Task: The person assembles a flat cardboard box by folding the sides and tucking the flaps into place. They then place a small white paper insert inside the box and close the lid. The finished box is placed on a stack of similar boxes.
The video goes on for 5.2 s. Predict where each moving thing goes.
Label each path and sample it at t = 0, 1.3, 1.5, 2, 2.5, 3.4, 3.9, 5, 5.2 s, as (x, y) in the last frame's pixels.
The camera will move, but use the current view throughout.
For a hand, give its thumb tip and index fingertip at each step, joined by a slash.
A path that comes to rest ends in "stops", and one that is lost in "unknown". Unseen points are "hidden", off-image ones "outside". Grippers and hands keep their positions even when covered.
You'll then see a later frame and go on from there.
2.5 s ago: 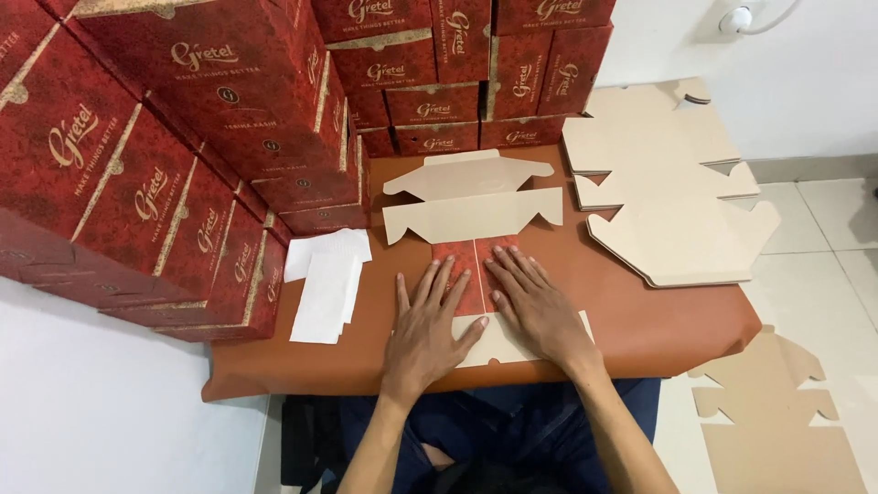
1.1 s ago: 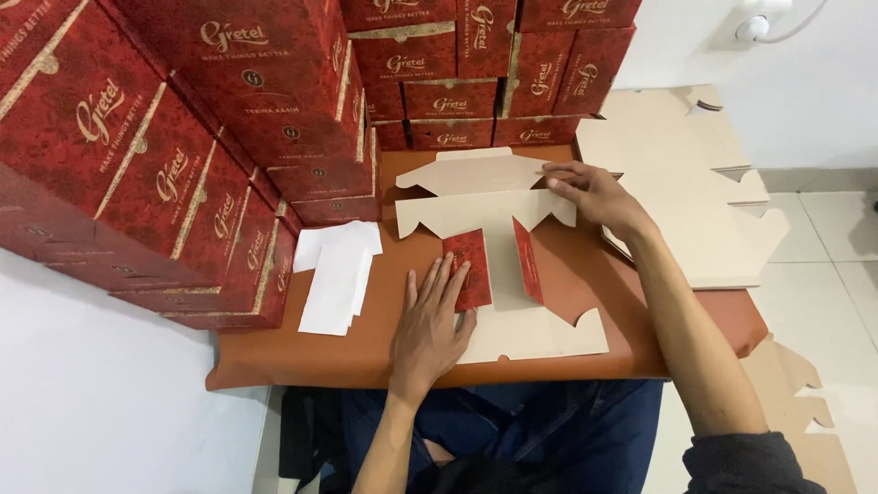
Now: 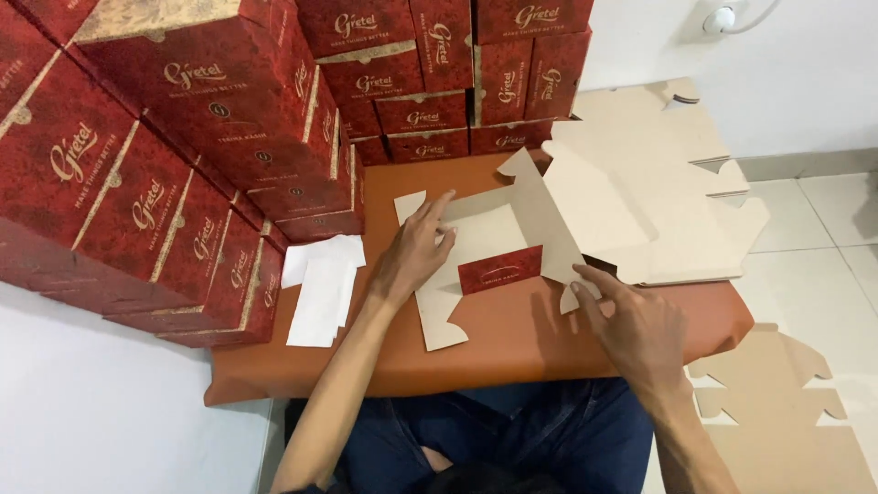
red and tan folding cardboard box: (505, 247) (500, 239) (499, 235) (497, 235) (492, 237) (492, 230) (489, 232) (484, 228) (485, 225)
left hand: (451, 233)/(455, 191) (463, 274)/(463, 261) (472, 273)/(479, 254) (479, 285)/(483, 242) (477, 279)/(478, 266) (484, 281)/(490, 248) (485, 282)/(491, 248) (482, 282)/(487, 252) (483, 284)/(483, 261)
right hand: (580, 290)/(582, 274) (501, 264)/(501, 263) (494, 267)/(490, 264) (489, 270)/(486, 262) (577, 270)/(539, 256) (525, 256)/(525, 249) (523, 259)/(530, 250) (495, 280)/(503, 268) (496, 280)/(504, 267)

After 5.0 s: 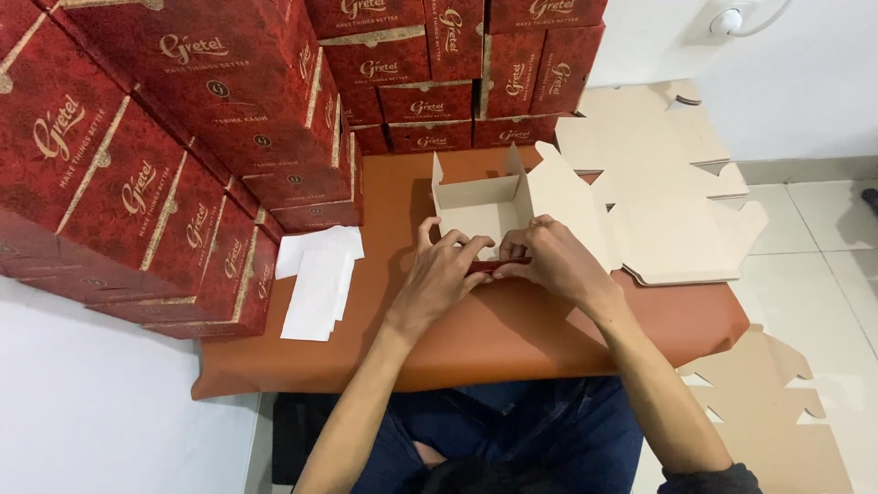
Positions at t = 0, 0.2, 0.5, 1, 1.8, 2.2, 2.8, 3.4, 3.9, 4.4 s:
red and tan folding cardboard box: (487, 222) (488, 220) (488, 223) (480, 232) (497, 267) (504, 268) (504, 247) (503, 235) stops
left hand: (483, 278)/(489, 247) (484, 280)/(485, 257) (486, 272)/(480, 268) (491, 289)/(489, 277) (403, 260)/(430, 239) (475, 330)/(481, 290) (497, 277)/(497, 272) (491, 278)/(522, 212) (495, 282)/(522, 203) (499, 285)/(520, 210)
right hand: (498, 276)/(506, 264) (499, 276)/(507, 263) (503, 268)/(503, 260) (507, 276)/(513, 270) (561, 274)/(558, 255) (560, 226)/(548, 217) (562, 212)/(539, 206) (550, 255)/(562, 251) (549, 260)/(566, 261) (535, 262)/(546, 247)

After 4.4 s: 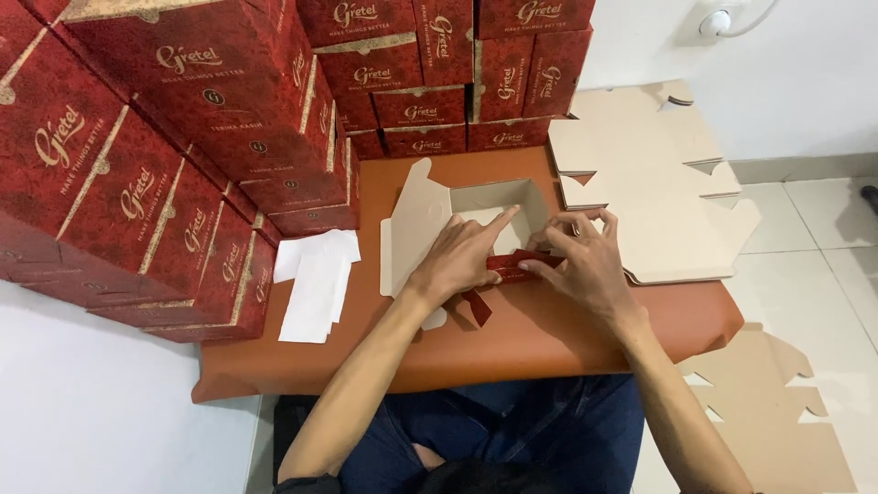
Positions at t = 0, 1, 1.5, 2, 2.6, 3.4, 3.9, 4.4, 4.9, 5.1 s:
red and tan folding cardboard box: (494, 233) (491, 232) (490, 232) (491, 232) (490, 231) (488, 256) (482, 244) (477, 237) stops
white paper insert: (311, 295) (311, 295) (311, 295) (311, 295) (311, 295) (311, 295) (311, 295) (316, 280) (300, 287) (368, 295)
left hand: (492, 285)/(511, 211) (449, 299)/(485, 292) (473, 273)/(469, 267) (483, 271)/(485, 252) (492, 282)/(500, 251) (454, 283)/(468, 290) (424, 252)/(446, 249) (333, 288)/(295, 265) (331, 293)/(293, 241) (396, 317)/(376, 245)
right hand: (527, 262)/(537, 247) (514, 273)/(523, 255) (514, 275)/(523, 257) (514, 275)/(522, 257) (510, 278)/(519, 259) (526, 222)/(527, 205) (529, 242)/(531, 237) (525, 223)/(535, 223) (466, 252)/(462, 231) (425, 289)/(421, 244)

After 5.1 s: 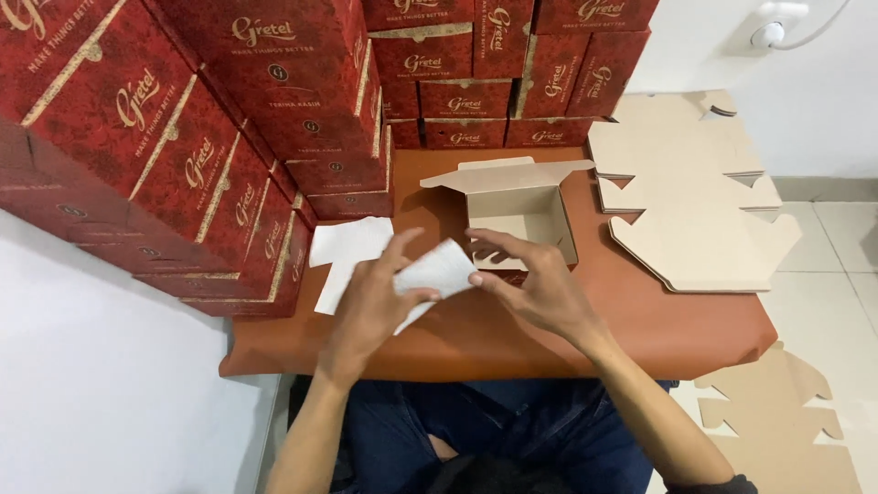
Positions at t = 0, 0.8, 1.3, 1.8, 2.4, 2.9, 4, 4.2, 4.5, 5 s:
red and tan folding cardboard box: (517, 226) (517, 226) (517, 226) (526, 238) stops
white paper insert: (428, 280) (531, 219) (534, 235) (534, 235) (534, 235) (534, 235) hidden hidden hidden hidden
left hand: (436, 306)/(423, 232) (481, 216)/(488, 196) (447, 194)/(440, 168) (439, 170)/(444, 163) (471, 216)/(475, 200) (478, 244)/(487, 200) (492, 270)/(497, 213) (492, 257)/(497, 220) (493, 262)/(499, 222) (493, 264)/(497, 227)
right hand: (472, 280)/(471, 235) (553, 213)/(550, 196) (582, 186)/(588, 164) (595, 157)/(587, 167) (586, 223)/(596, 205) (581, 246)/(576, 252) (563, 282)/(567, 211) (563, 270)/(561, 211) (562, 261)/(560, 214) (562, 266)/(564, 217)

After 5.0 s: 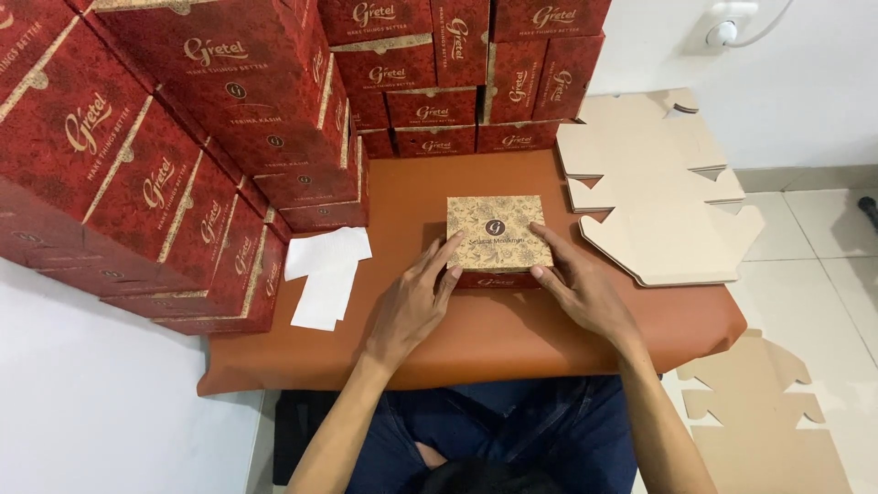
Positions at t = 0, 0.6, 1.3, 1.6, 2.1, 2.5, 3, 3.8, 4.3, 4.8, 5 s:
red and tan folding cardboard box: (497, 240) (496, 240) (495, 241) (495, 241) (495, 244) (500, 247) (500, 246) (446, 266) (330, 270) (302, 267) (297, 265)
pile of white paper slips: (327, 270) (327, 270) (327, 270) (327, 270) (327, 270) (360, 274) (406, 215) (414, 195) stops
left hand: (461, 268)/(465, 232) (458, 272)/(466, 237) (464, 271)/(465, 240) (477, 276)/(466, 236) (403, 268)/(381, 231) (407, 291)/(379, 259) (420, 266)/(422, 206) (417, 311)/(393, 269) (295, 312)/(282, 283) (330, 334)/(285, 304) (333, 333)/(290, 302)
right hand: (531, 267)/(531, 219) (538, 258)/(530, 221) (541, 255)/(527, 222) (534, 265)/(531, 225) (533, 267)/(531, 229) (543, 266)/(537, 231) (542, 271)/(539, 235) (489, 295)/(484, 250) (364, 295)/(373, 253) (339, 295)/(350, 252) (340, 295)/(356, 246)

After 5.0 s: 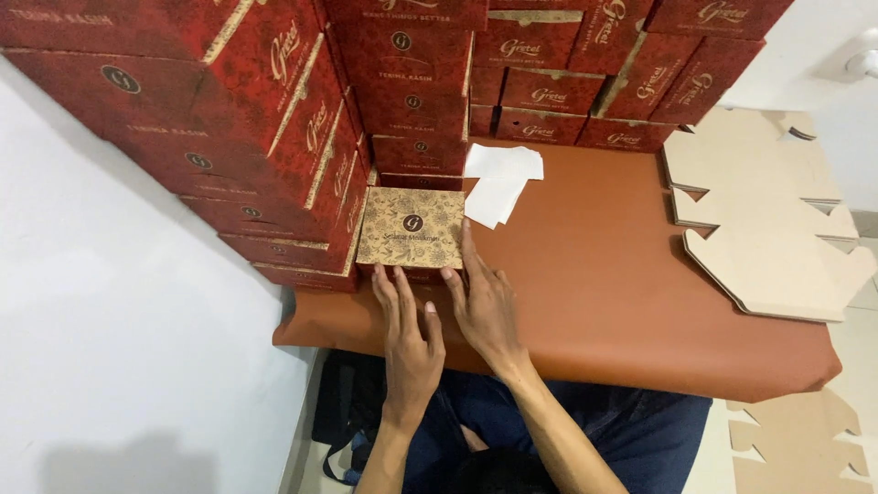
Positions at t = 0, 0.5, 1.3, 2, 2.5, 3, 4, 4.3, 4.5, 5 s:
red and tan folding cardboard box: (412, 233) (413, 235) (412, 235) (444, 234) stops
flat die-cut cardboard blank: (764, 210) (764, 210) (764, 210) (764, 210) (764, 210) (764, 210) (772, 213) (789, 215) (823, 223) (801, 301)
left hand: (433, 307)/(395, 269) (439, 307)/(404, 267) (434, 306)/(402, 268) (544, 329)/(536, 307) (637, 308)/(623, 272) (642, 291)/(637, 251) (712, 231)/(703, 227) (756, 222)/(744, 221) (781, 222)/(765, 226) (709, 293)/(694, 288)
right hand: (446, 271)/(467, 223) (453, 280)/(465, 255) (458, 283)/(460, 270) (597, 303)/(592, 292) unknown

